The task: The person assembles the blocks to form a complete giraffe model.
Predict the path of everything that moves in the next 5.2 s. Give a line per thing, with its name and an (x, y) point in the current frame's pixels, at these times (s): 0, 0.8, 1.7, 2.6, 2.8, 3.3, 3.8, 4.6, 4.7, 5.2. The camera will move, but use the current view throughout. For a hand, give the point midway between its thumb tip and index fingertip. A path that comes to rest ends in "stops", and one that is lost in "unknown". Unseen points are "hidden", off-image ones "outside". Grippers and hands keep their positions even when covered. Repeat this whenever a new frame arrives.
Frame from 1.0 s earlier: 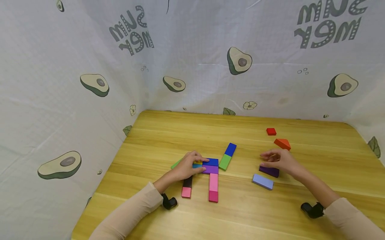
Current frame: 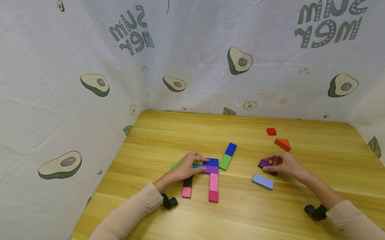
dark purple rectangular block: (267, 167) (266, 163) (265, 163) (260, 158) (260, 157) (259, 155) (257, 153) (252, 145) (251, 145) (246, 140)
right hand: (272, 166) (275, 161) (277, 165) (271, 159) (270, 156) (267, 155) (266, 150) (262, 143) (261, 142) (256, 138)

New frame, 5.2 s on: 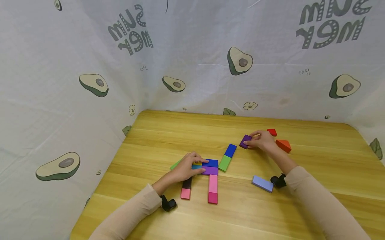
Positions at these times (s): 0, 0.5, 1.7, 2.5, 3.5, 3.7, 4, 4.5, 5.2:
dark purple rectangular block: (246, 141) (241, 140) (238, 139) stops
left hand: (214, 167) (214, 168) (235, 152) (237, 156) (237, 156) (237, 156) (238, 156) (238, 157) (239, 152)
right hand: (256, 139) (251, 139) (247, 137) (247, 138) (245, 139) (246, 139) (251, 138) (268, 164) (275, 184)

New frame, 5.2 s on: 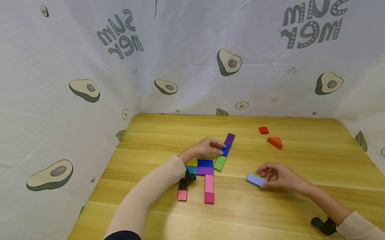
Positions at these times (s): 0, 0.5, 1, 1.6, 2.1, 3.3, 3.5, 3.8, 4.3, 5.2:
light blue rectangular block: (257, 181) (257, 181) (258, 179) (258, 174) (257, 173) (255, 168) (254, 164) (252, 159) (251, 153) (246, 141)
left hand: (232, 151) (234, 142) stops
right hand: (268, 180) (269, 183) (270, 182) (270, 173) (269, 173) (265, 167) (264, 163) (263, 159) (261, 152) (256, 140)

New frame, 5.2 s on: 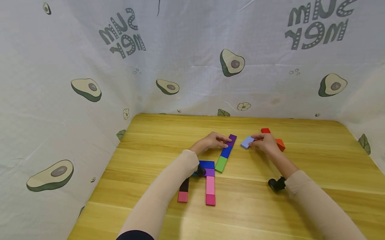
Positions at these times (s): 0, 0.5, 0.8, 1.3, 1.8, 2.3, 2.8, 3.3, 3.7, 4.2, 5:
light blue rectangular block: (248, 142) (245, 136) (243, 133) (239, 131) stops
left hand: (237, 144) (238, 145) (238, 144) (238, 145) (237, 144) (237, 144) (237, 145) (237, 145) (237, 145) (239, 136) (242, 134)
right hand: (258, 141) (256, 135) (254, 132) (250, 129) (246, 129) (246, 129) (247, 129) (246, 130) (246, 130) (255, 123) (274, 125)

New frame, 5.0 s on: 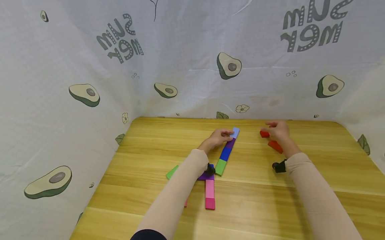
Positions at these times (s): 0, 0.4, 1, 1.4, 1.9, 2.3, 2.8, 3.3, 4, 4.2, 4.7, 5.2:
small red square block: (265, 134) (264, 134) (264, 133) (262, 132) (256, 131) (250, 129) (243, 127) (239, 125) stops
right hand: (272, 127) (274, 131) (273, 132) (271, 131) (266, 129) (259, 128) (253, 127) (249, 125) stops

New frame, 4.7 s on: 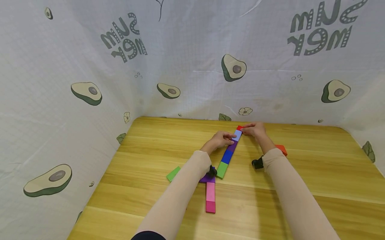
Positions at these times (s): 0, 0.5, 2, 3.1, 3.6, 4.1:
orange triangular block: (282, 149) (282, 149) (282, 149) (277, 148) (273, 144) (265, 140)
right hand: (251, 128) (250, 128) (285, 141) (287, 148) (283, 145) (275, 139)

